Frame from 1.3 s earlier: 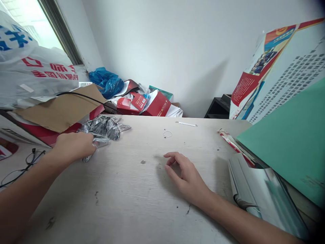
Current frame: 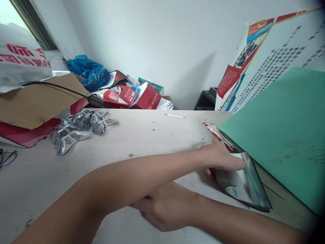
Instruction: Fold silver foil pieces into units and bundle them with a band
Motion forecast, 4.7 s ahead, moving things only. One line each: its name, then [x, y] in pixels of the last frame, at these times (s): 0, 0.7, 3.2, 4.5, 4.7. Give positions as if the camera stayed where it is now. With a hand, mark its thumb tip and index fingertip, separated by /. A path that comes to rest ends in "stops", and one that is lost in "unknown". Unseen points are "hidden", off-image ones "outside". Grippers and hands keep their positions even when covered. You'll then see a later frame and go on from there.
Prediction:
stack of silver foil sheets: [243, 182] [178, 132] [176, 126] stops
left hand: [245, 170]/[216, 144] [169, 128]/[166, 112] unknown
right hand: [144, 205]/[128, 207] [143, 209]/[127, 200] unknown

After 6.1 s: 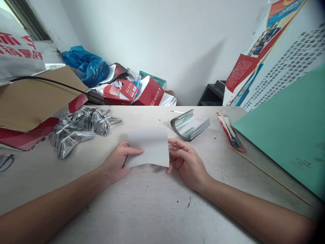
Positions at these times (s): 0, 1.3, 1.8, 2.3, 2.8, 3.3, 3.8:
single silver foil sheet: [148, 147] [154, 158] [154, 158] [153, 158] [152, 159] stops
right hand: [167, 153]/[163, 144] [166, 147]/[165, 148] [166, 148]/[166, 150] [165, 148]/[167, 153] [164, 149]/[164, 144] [164, 149]/[165, 150] [164, 150]/[164, 151]

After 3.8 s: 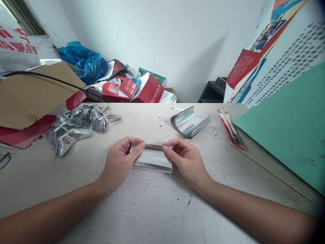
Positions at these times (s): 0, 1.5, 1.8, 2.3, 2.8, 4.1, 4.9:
single silver foil sheet: [152, 158] [152, 159] [153, 159] [152, 159] [155, 164] [146, 188] [147, 190]
left hand: [146, 144]/[143, 145] [147, 143]/[143, 144] [146, 143]/[144, 145] [146, 144]/[143, 145] [148, 152]/[149, 148] [153, 160]/[153, 164] [153, 161]/[152, 166]
right hand: [163, 147]/[164, 148] [163, 147]/[166, 148] [163, 147]/[166, 149] [163, 148]/[167, 150] [161, 151]/[164, 154] [156, 162]/[155, 157] [156, 162]/[155, 160]

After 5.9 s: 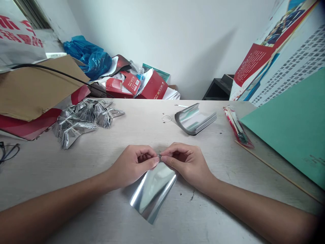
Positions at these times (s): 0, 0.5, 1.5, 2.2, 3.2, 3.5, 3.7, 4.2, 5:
single silver foil sheet: [154, 188] [158, 188] [162, 169] [158, 169] [155, 173] [150, 169] [144, 136] [141, 198] [136, 185]
left hand: [159, 160]/[156, 167] [159, 160]/[152, 171] [155, 148]/[148, 159] [153, 148]/[146, 157] [152, 149]/[144, 158] [151, 144]/[142, 153] [138, 129]/[134, 137] [152, 165]/[140, 168] [149, 157]/[137, 159]
right hand: [160, 157]/[161, 158] [159, 157]/[157, 147] unknown

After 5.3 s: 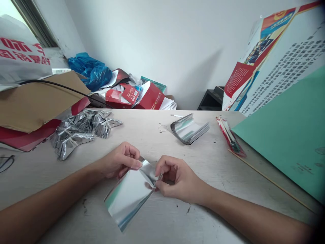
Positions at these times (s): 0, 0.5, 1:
right hand: [156, 185]/[157, 177] [160, 180]/[161, 168] [162, 178]/[162, 167]

